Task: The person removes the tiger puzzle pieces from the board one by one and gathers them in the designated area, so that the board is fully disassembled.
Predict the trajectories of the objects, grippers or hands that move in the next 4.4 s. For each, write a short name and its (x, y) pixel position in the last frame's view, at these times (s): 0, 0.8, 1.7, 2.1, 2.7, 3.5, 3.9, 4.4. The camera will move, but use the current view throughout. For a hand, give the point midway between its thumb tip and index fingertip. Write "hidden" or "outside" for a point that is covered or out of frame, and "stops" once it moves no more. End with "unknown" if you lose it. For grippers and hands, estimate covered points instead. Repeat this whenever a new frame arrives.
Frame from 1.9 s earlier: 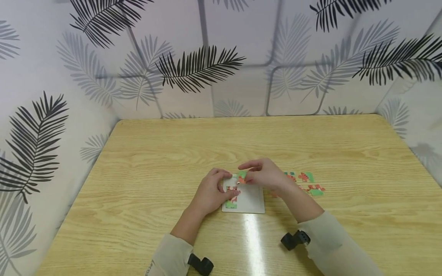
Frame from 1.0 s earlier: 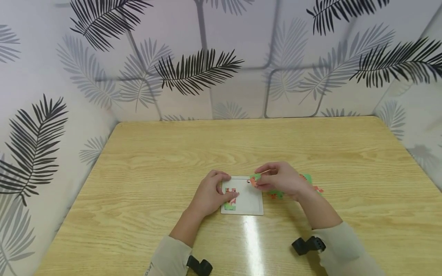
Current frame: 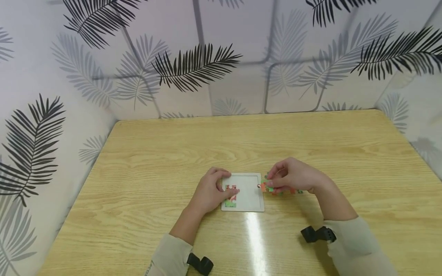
orange and green puzzle piece with ear: (266, 188) (274, 192) (278, 201) stops
right hand: (265, 179) (273, 184) (277, 193) (277, 195) (276, 196) (265, 185) (254, 183) (244, 182)

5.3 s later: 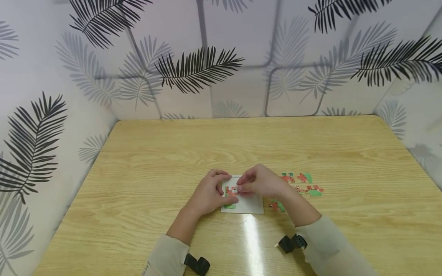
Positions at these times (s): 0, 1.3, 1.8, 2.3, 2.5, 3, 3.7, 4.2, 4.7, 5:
tiger face puzzle piece: (232, 191) (232, 189) (237, 189) (246, 189) (248, 191) (259, 190) (275, 197) (285, 196) (292, 199) (296, 203)
right hand: (237, 183) (236, 182) (241, 181) (249, 182) (250, 183) (260, 183) (271, 189) (281, 188) (288, 193) (292, 195)

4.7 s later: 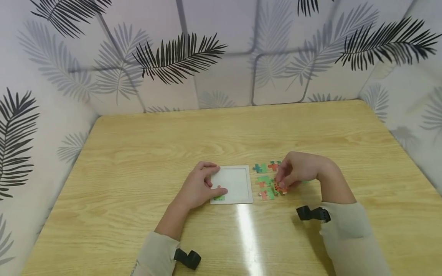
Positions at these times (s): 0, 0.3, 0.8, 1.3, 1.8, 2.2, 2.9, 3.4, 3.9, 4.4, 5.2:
right hand: (276, 182) (279, 183) (282, 185) (280, 184) (275, 183) (269, 183) (256, 180) (245, 179) (238, 178) (227, 181) (221, 182)

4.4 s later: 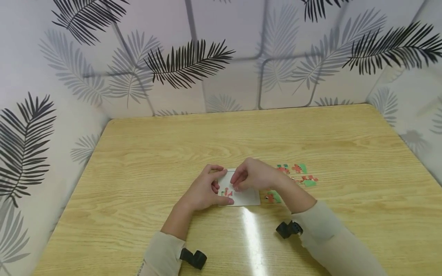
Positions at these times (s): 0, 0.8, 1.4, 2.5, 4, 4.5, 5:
green corner puzzle piece with orange: (227, 193) (226, 192) (226, 191) (235, 192) (262, 182) (270, 184) (279, 183)
right hand: (234, 184) (228, 185) (227, 183) (238, 185) (262, 177) (268, 179) (277, 178)

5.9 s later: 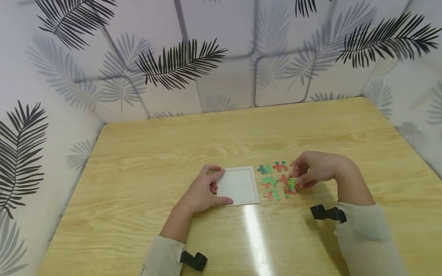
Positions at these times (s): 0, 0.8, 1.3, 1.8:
green corner puzzle piece with orange: (294, 184) (307, 189) stops
right hand: (290, 180) (302, 183) stops

